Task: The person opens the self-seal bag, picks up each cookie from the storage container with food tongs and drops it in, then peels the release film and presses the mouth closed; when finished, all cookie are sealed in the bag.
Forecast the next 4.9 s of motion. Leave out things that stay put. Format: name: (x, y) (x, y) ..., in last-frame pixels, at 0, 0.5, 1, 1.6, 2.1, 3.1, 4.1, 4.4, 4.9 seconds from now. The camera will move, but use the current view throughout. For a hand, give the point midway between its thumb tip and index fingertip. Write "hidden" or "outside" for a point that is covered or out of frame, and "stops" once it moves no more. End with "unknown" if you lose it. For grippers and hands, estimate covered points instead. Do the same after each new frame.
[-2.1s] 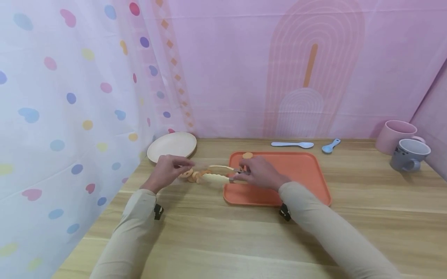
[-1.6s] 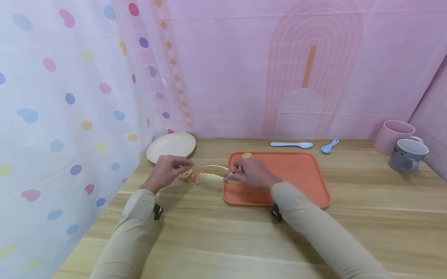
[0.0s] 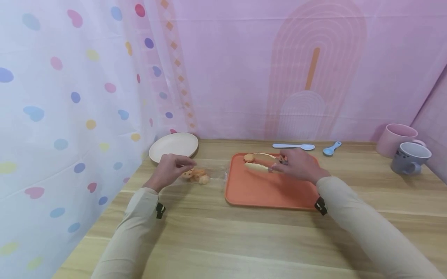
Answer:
yellow food tongs: (277, 164) (274, 163) (266, 165) (249, 177) (231, 174) (235, 174) (321, 166) (344, 169) (362, 178)
small round cookie: (249, 157) (248, 157) (239, 162) (221, 177) (205, 172) (214, 174) stops
right hand: (267, 166) (264, 165) (256, 168) (240, 178) (223, 175) (229, 176) (309, 167) (333, 170) (355, 177)

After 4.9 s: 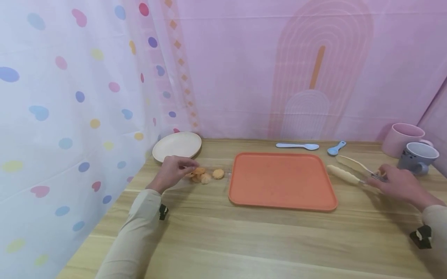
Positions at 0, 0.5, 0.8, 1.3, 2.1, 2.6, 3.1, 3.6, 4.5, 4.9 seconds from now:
small round cookie: (219, 174) (219, 174) (219, 174) (219, 174) (219, 174) (217, 181) stops
left hand: (188, 167) (187, 168) (186, 168) (187, 169) (190, 173) (206, 158) (210, 162) stops
right hand: (360, 177) (361, 180) (357, 173) (257, 163) (218, 165) (211, 162) (211, 162) (214, 162) (207, 164) (210, 165)

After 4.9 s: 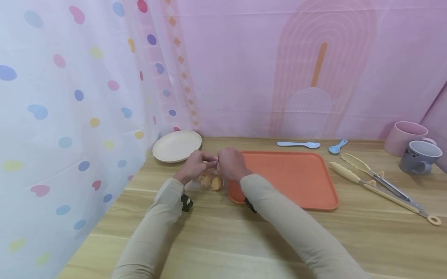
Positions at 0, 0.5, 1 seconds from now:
left hand: (208, 163) (207, 164) (200, 156)
right hand: (211, 164) (211, 163) (223, 156)

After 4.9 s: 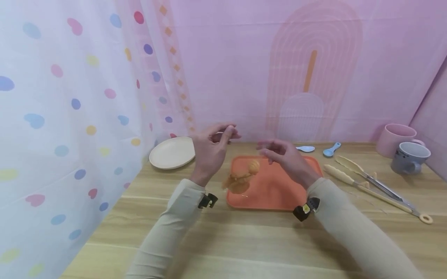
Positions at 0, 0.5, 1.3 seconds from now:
clear self-seal bag with cookies: (242, 167) (247, 166) (257, 171)
left hand: (225, 126) (223, 129) (215, 140)
right hand: (248, 149) (261, 146) (269, 144)

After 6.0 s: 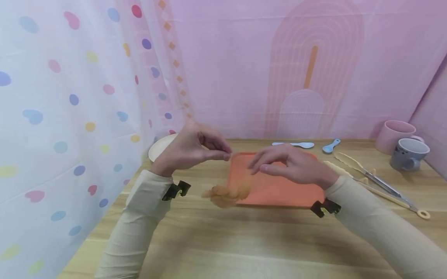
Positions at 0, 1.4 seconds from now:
clear self-seal bag with cookies: (232, 183) (216, 177)
left hand: (220, 155) (187, 154)
right hand: (246, 172) (231, 173)

